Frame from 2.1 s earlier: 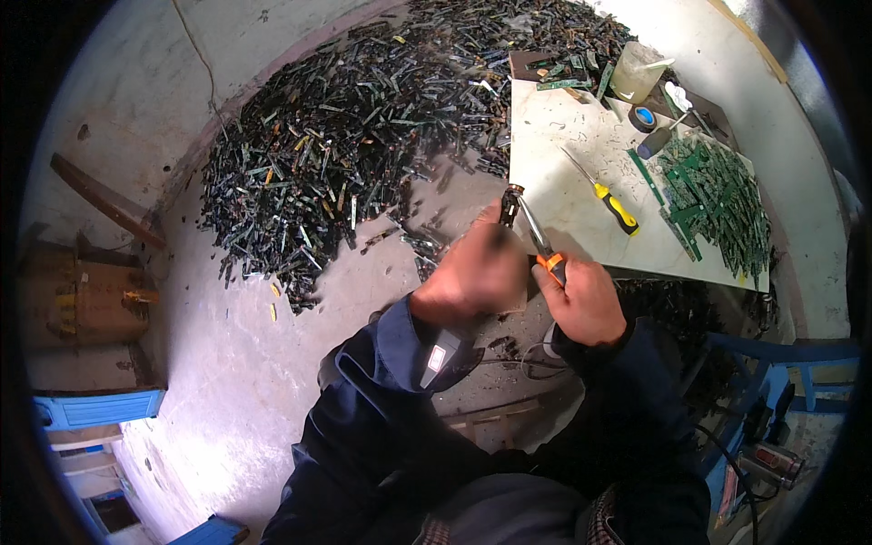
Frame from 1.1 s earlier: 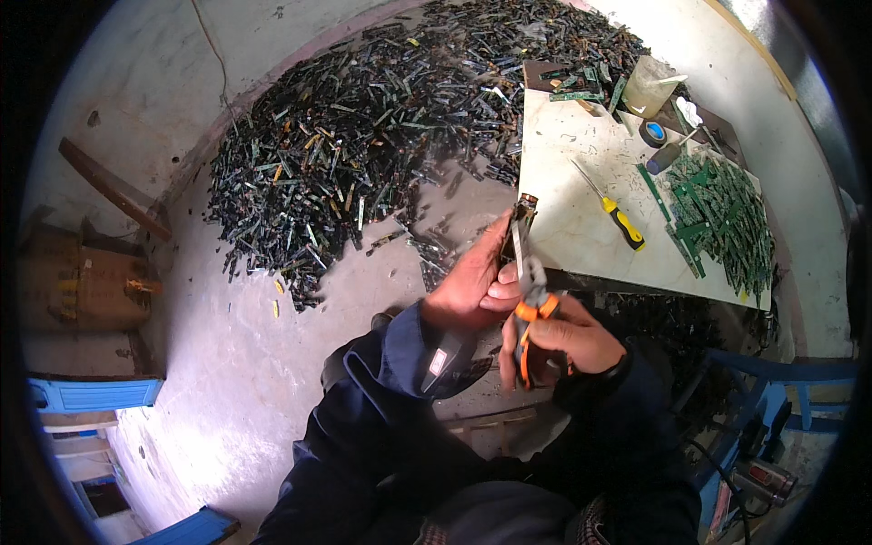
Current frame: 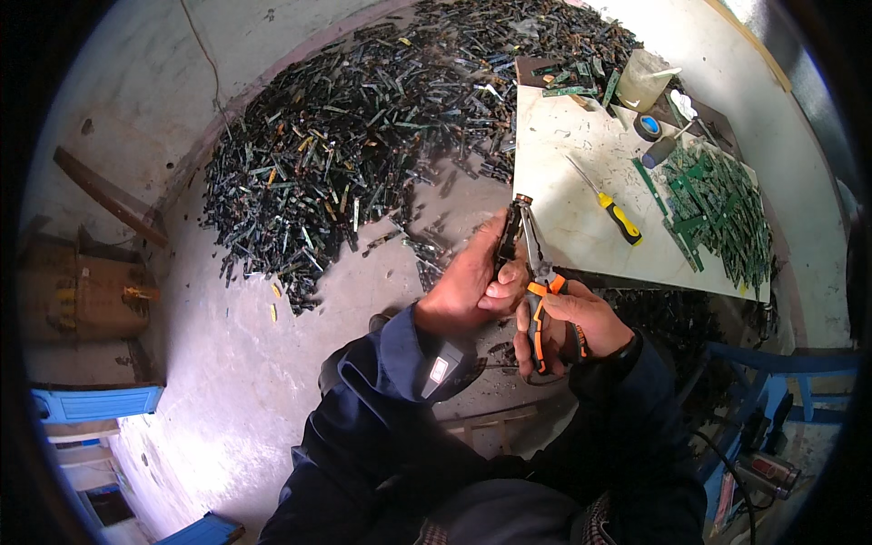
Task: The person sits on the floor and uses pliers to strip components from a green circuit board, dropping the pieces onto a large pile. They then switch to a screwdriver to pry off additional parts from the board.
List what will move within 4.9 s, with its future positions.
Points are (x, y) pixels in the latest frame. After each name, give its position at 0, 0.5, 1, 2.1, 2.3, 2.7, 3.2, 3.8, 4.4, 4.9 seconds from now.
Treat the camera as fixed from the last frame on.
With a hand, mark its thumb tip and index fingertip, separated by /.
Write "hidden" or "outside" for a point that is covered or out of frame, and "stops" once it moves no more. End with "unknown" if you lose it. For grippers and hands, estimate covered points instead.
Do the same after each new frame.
left hand: (497, 213)/(501, 275) (498, 214)/(505, 278) (497, 217)/(501, 281) (485, 207)/(492, 269) (495, 210)/(498, 274) (495, 211)/(498, 275) (494, 212)/(494, 277) (492, 215)/(501, 282) (504, 219)/(500, 281) (488, 220)/(488, 289)
right hand: (548, 295)/(525, 320) (549, 291)/(526, 321) (540, 298)/(538, 316) (539, 301)/(519, 325) (545, 292)/(522, 321) (547, 292)/(525, 323) (555, 288)/(526, 328) (543, 289)/(529, 315) (557, 294)/(553, 322) (543, 306)/(546, 323)

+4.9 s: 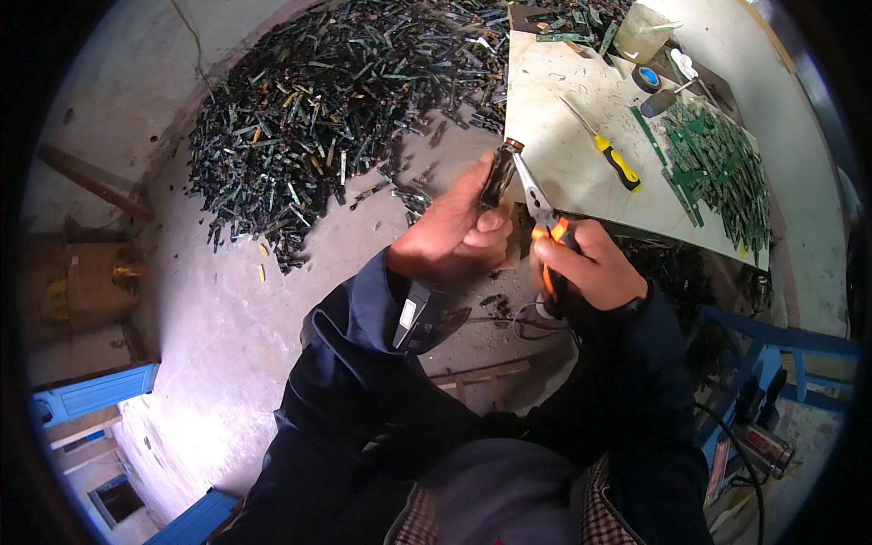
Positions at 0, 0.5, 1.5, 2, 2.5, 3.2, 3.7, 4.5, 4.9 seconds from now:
orange-handled needle-nose pliers: (546, 223) (536, 275) (546, 220) (543, 218) (546, 219) (560, 239) (560, 263) (580, 276) (569, 297)
narrow dark circuit board strip: (500, 173) (521, 181) (510, 171) (509, 173) (510, 172) (524, 188) (517, 214) (532, 239) (533, 222)
left hand: (484, 153)/(483, 224) (508, 166)/(501, 225) (492, 155)/(502, 216) (493, 156)/(502, 219) (495, 156)/(503, 219) (512, 170)/(507, 233) (504, 193)/(496, 259) (524, 216)/(511, 276) (522, 201)/(514, 262)
right hand: (541, 246)/(545, 266) (554, 294)/(538, 332) (550, 234)/(529, 263) (546, 232)/(527, 264) (547, 234)/(532, 260) (557, 256)/(544, 281) (544, 288)/(551, 295) (568, 294)/(582, 305) (560, 312)/(536, 325)

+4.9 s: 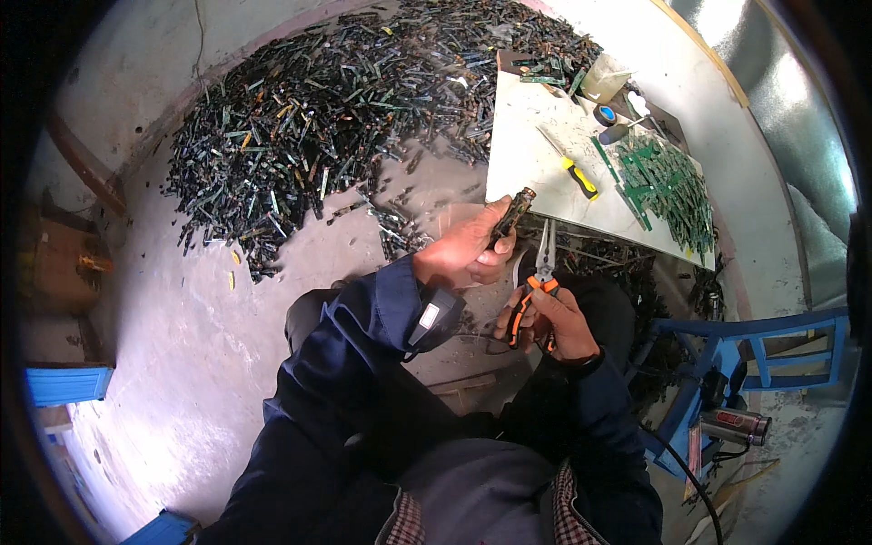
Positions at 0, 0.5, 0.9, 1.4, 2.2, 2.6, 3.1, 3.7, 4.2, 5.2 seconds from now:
orange-handled needle-nose pliers: (544, 277) (537, 268) (530, 266) (531, 265) (535, 268) (535, 270) (532, 261) (550, 260) (539, 277) (527, 279)
narrow dark circuit board strip: (512, 215) (515, 221) (512, 222) (512, 222) (512, 225) (512, 229) (501, 230) (510, 227) (512, 233) (509, 215)
left hand: (503, 199)/(497, 248) (507, 203)/(499, 253) (504, 203)/(497, 253) (504, 204)/(498, 255) (508, 207)/(498, 258) (504, 211)/(498, 260) (498, 211)/(494, 254) (504, 207)/(496, 258) (505, 213)/(494, 268) (501, 201)/(500, 245)
right hand: (538, 288)/(515, 305) (537, 279)/(508, 295) (533, 276)/(503, 292) (536, 277)/(506, 292) (540, 275)/(513, 295) (534, 281)/(515, 297) (523, 279)/(528, 285) (536, 278)/(546, 283) (538, 295)/(529, 309) (526, 300)/(508, 311)

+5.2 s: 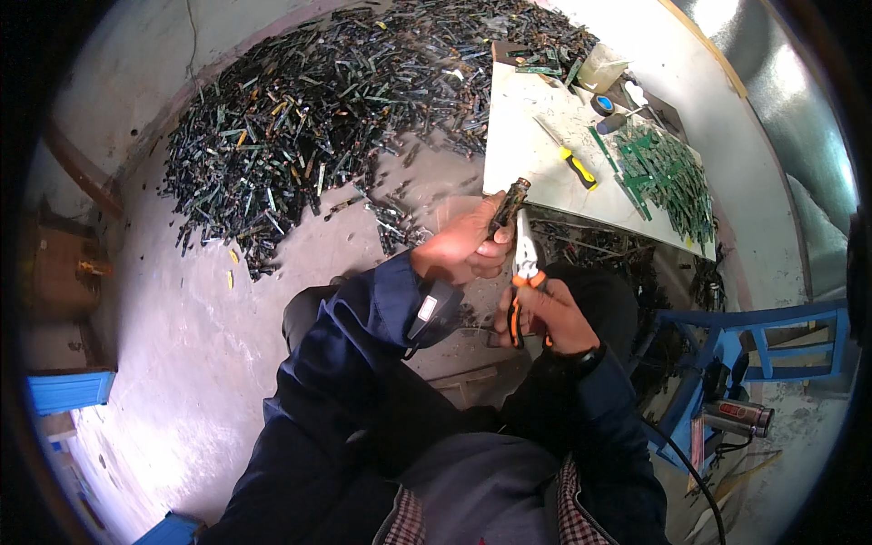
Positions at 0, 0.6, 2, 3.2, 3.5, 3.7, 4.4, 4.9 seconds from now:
orange-handled needle-nose pliers: (527, 271) (536, 257) (535, 257) (546, 265) (542, 263) (540, 260) stops
right hand: (527, 293)/(509, 304) (537, 269)/(508, 284) (528, 272)/(522, 281) (546, 283)/(519, 289) (544, 275)/(514, 289) (542, 275)/(513, 286) (542, 273)/(511, 286) (529, 273)/(531, 287)

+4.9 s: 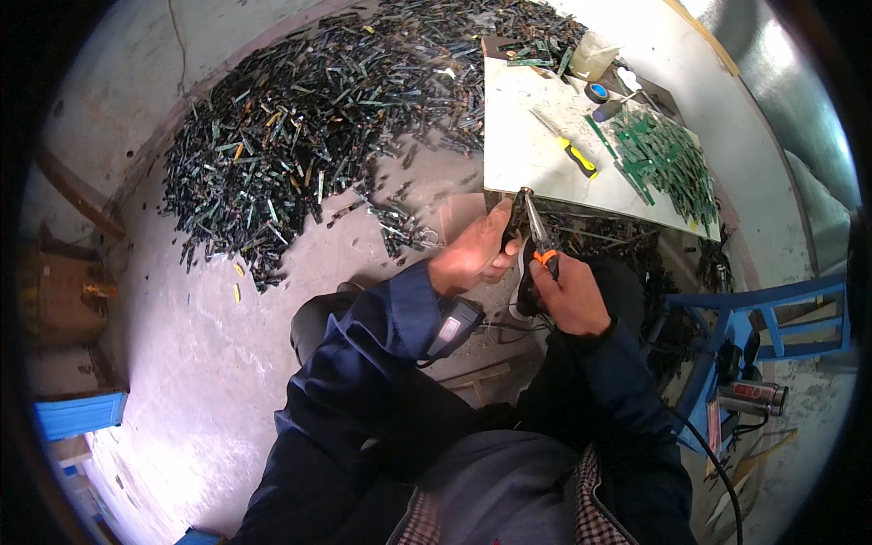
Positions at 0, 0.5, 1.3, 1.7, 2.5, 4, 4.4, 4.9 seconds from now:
orange-handled needle-nose pliers: (544, 249) (545, 257) (550, 256) (539, 254) (552, 259) stops
left hand: (507, 196)/(510, 248) (512, 203)/(511, 252) (514, 215)/(504, 250) (512, 202)/(510, 254) (512, 198)/(509, 249) (518, 210)/(510, 259) stops
right hand: (534, 267)/(537, 281) (543, 273)/(526, 285) (549, 269)/(537, 281) (528, 271)/(529, 289) (550, 274)/(534, 288) (563, 267)/(550, 287) (545, 266)/(551, 276) (552, 275)/(541, 285)

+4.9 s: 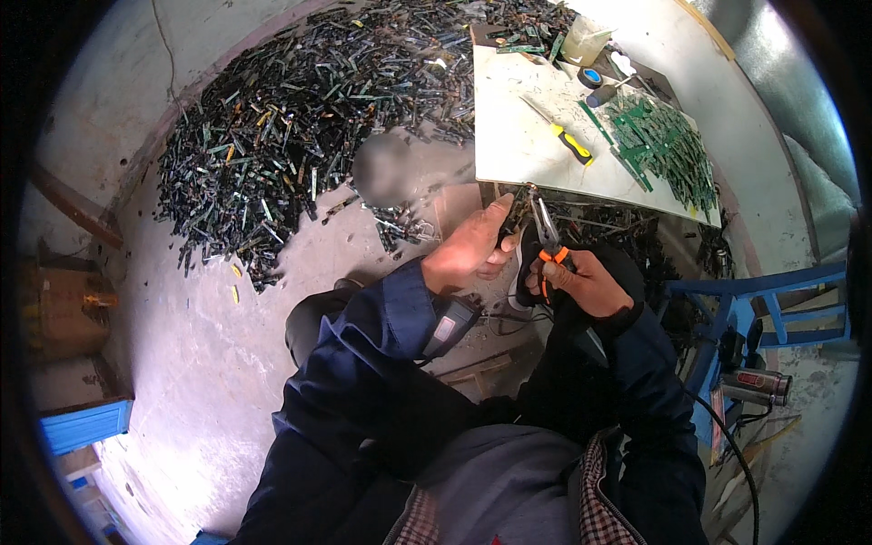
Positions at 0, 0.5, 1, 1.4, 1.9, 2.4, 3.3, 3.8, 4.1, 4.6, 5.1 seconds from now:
left hand: (505, 198)/(506, 245) (511, 197)/(505, 250) (512, 201)/(506, 250) (512, 204)/(502, 253) (516, 212)/(504, 262) (518, 216)/(503, 260) (503, 201)/(499, 252) (507, 204)/(498, 256) (506, 203)/(497, 257) (505, 205)/(498, 256) (510, 213)/(502, 256)
right hand: (549, 264)/(538, 275) (554, 262)/(543, 278) (558, 268)/(544, 274) (557, 270)/(545, 278) (561, 273)/(550, 284) (560, 274)/(552, 289) (543, 270)/(530, 281) (544, 268)/(538, 285) (544, 266)/(540, 291) (545, 268)/(547, 290) (545, 272)/(540, 280)

